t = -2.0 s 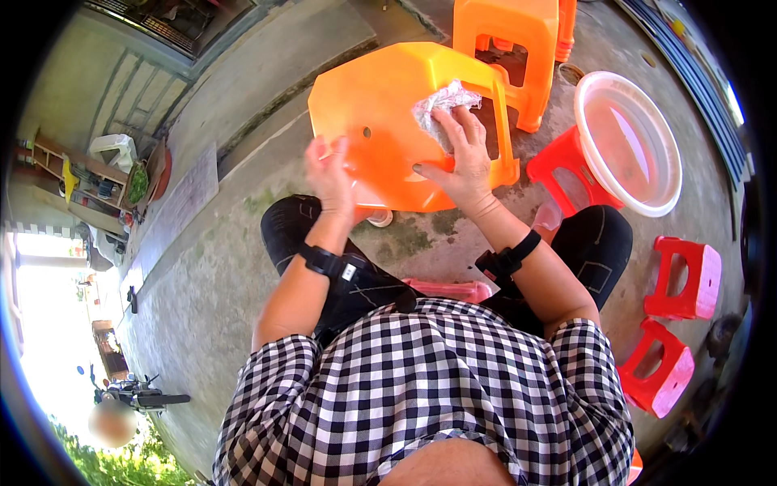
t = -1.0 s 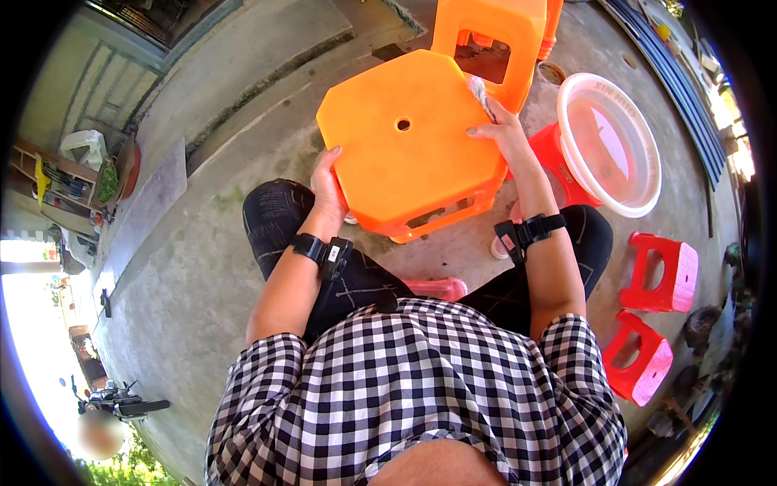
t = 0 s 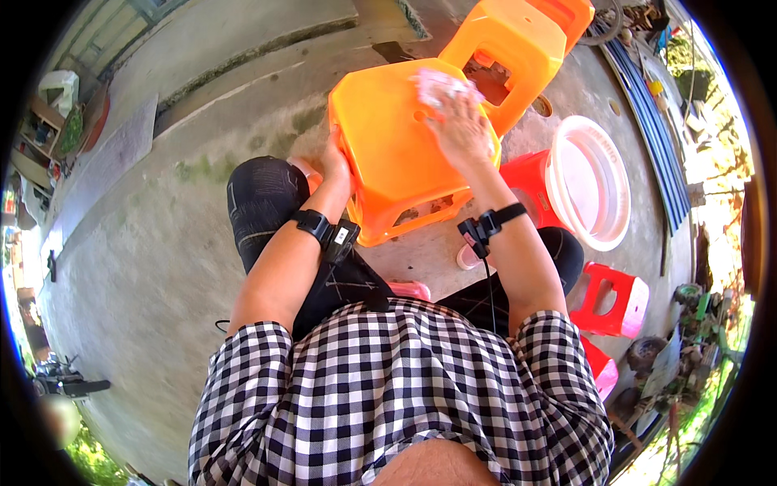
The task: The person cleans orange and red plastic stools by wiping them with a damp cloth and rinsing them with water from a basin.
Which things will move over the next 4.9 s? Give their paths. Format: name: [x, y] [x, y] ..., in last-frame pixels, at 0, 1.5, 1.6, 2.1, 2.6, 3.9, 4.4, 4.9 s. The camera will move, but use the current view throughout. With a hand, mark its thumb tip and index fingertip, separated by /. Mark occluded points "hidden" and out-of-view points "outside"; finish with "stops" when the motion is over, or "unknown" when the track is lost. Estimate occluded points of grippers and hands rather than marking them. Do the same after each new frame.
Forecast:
pink and white cloth: [442, 89] [404, 140] [429, 129] [489, 155] [499, 132] [481, 89] [484, 184] [493, 124]
left hand: [336, 128]/[358, 128] [327, 120]/[352, 119] [326, 119]/[351, 119] [329, 132]/[353, 128] [321, 109]/[349, 109] [330, 76]/[340, 76] [319, 70]/[333, 72] [336, 75]/[340, 78]
right hand: [426, 119]/[444, 92] [405, 186]/[410, 153] [428, 167]/[438, 139] [494, 153]/[478, 152] [502, 134]/[496, 123] [474, 111]/[486, 87] [473, 194]/[481, 188] [465, 140]/[489, 126]

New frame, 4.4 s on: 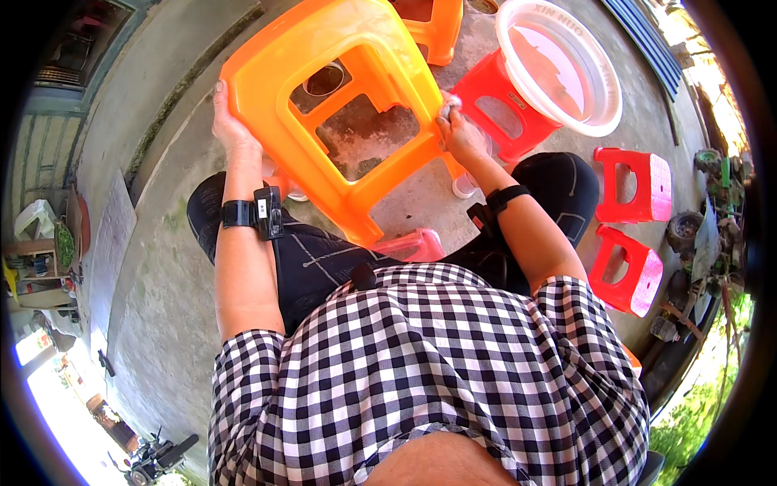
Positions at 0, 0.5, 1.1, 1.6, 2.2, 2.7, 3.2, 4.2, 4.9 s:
pink and white cloth: [448, 107] [422, 43] [301, 135] [260, 67] [289, 145] [298, 146] [323, 174] [320, 159] [357, 157]
left hand: [217, 86]/[236, 77] [232, 81]/[243, 79] [239, 88]/[251, 78] [247, 88]/[252, 79] [220, 94]/[252, 79] [251, 84]/[252, 72] [240, 87]/[247, 76] [234, 90]/[238, 80] [234, 90]/[238, 81]
right hand: [439, 122]/[448, 112] [398, 72]/[420, 47] [333, 179]/[311, 156] [282, 71]/[263, 44] [313, 173]/[291, 161] [325, 159]/[297, 146] [353, 196]/[327, 182] [340, 176]/[328, 166] [375, 161]/[372, 156]

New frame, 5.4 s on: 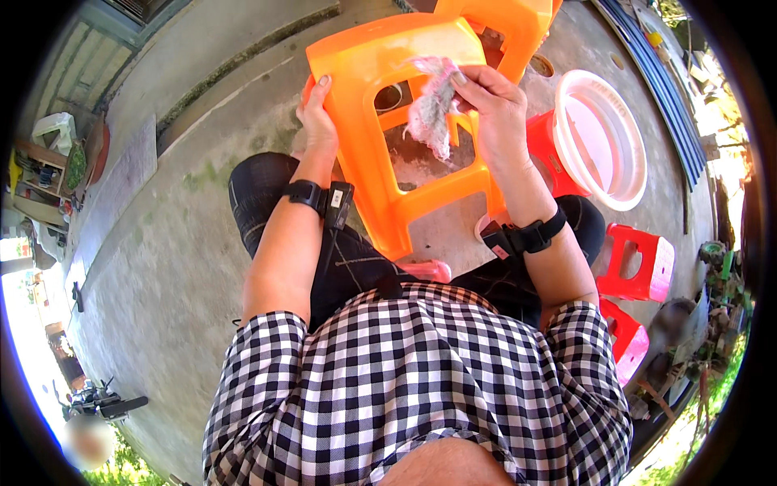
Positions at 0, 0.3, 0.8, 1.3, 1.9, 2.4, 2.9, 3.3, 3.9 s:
pink and white cloth: [433, 103] [329, 62] [381, 43] [417, 40] [509, 194] [486, 154] [481, 156] [454, 166] [488, 178]
left hand: [324, 79]/[327, 71] [324, 84]/[327, 73] [325, 83]/[330, 71] [321, 87]/[326, 76] [311, 77]/[324, 71] stops
right hand: [459, 77]/[452, 70] [344, 89]/[339, 56] [389, 59]/[395, 24] [427, 53]/[432, 24] [490, 182]/[495, 178] [477, 161]/[477, 157] [462, 182]/[456, 173] [462, 181]/[465, 170] [492, 177]/[498, 176]

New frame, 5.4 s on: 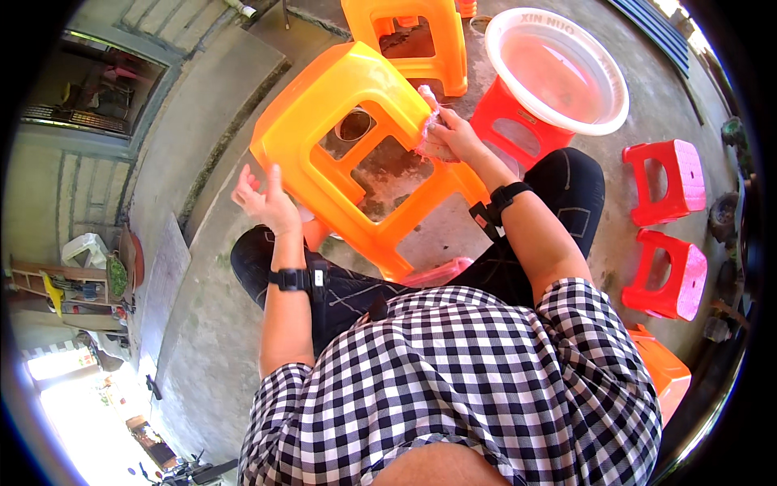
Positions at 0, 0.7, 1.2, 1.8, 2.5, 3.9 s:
pink and white cloth: [429, 124] [413, 125] [391, 103] [335, 111] [339, 70] [451, 171]
left hand: [273, 166]/[260, 162] [314, 114]/[359, 98] [281, 130]/[335, 102] [258, 175]/[309, 137] [246, 194]/[290, 157] [249, 177]/[285, 148]
right hand: [431, 125]/[428, 107] [412, 133]/[416, 107] [383, 144]/[389, 99] [337, 141]/[332, 99] [341, 92]/[344, 59] [444, 170]/[464, 161]

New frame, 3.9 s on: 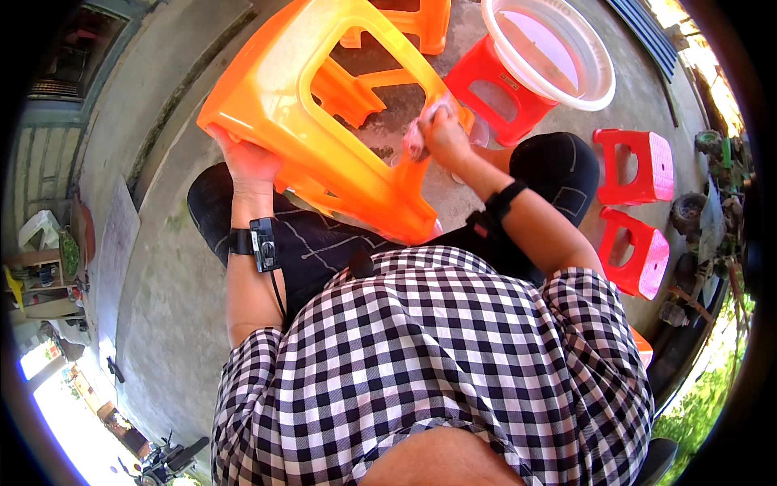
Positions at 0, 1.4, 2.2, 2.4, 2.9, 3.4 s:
orange plastic stool: [334, 112] [327, 103] [333, 108] [329, 104] [343, 67] [364, 70]
pink and white cloth: [425, 128] [423, 201] [443, 81] [426, 61] [439, 3] [327, 94]
left hand: [206, 121]/[249, 89] [199, 114]/[239, 82] [205, 128]/[246, 107] [206, 131]/[240, 110] [245, 82]/[274, 65] [266, 90]/[305, 75]
right hand: [419, 126]/[439, 119] [419, 178]/[421, 175] [446, 63]/[444, 65] [434, 44]/[431, 46] [439, 1]/outside [333, 150]/[307, 140]

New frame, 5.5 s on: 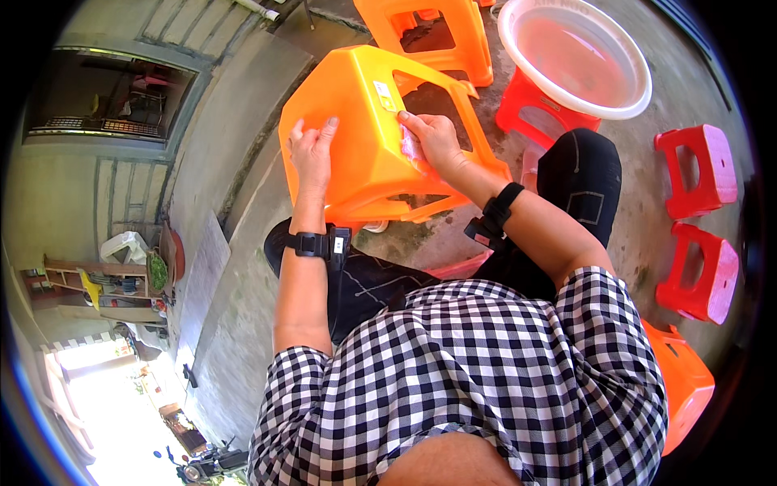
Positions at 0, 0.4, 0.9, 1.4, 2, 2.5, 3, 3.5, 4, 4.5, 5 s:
pink and white cloth: [409, 141] [397, 147] [359, 73] [464, 85] [455, 109] [464, 99] [459, 185] [346, 138] [433, 162] [429, 164] [481, 194]
left hand: [333, 123]/[327, 139] [355, 115]/[325, 106] [351, 129]/[327, 109] [334, 133]/[317, 115] [314, 137]/[304, 120] [291, 134]/[293, 121] [304, 122]/[301, 112] [311, 116]/[304, 105] [301, 117]/[300, 110] [293, 118]/[297, 112] [286, 117]/[292, 112]
right hand: [402, 113]/[401, 136] [390, 129]/[402, 141] [354, 113]/[351, 90] [445, 92]/[452, 77] [454, 92]/[456, 89] [454, 108]/[456, 96] [454, 181]/[454, 170] [348, 163]/[330, 149] [434, 192]/[424, 173] [436, 203]/[424, 183] [482, 195]/[478, 192]

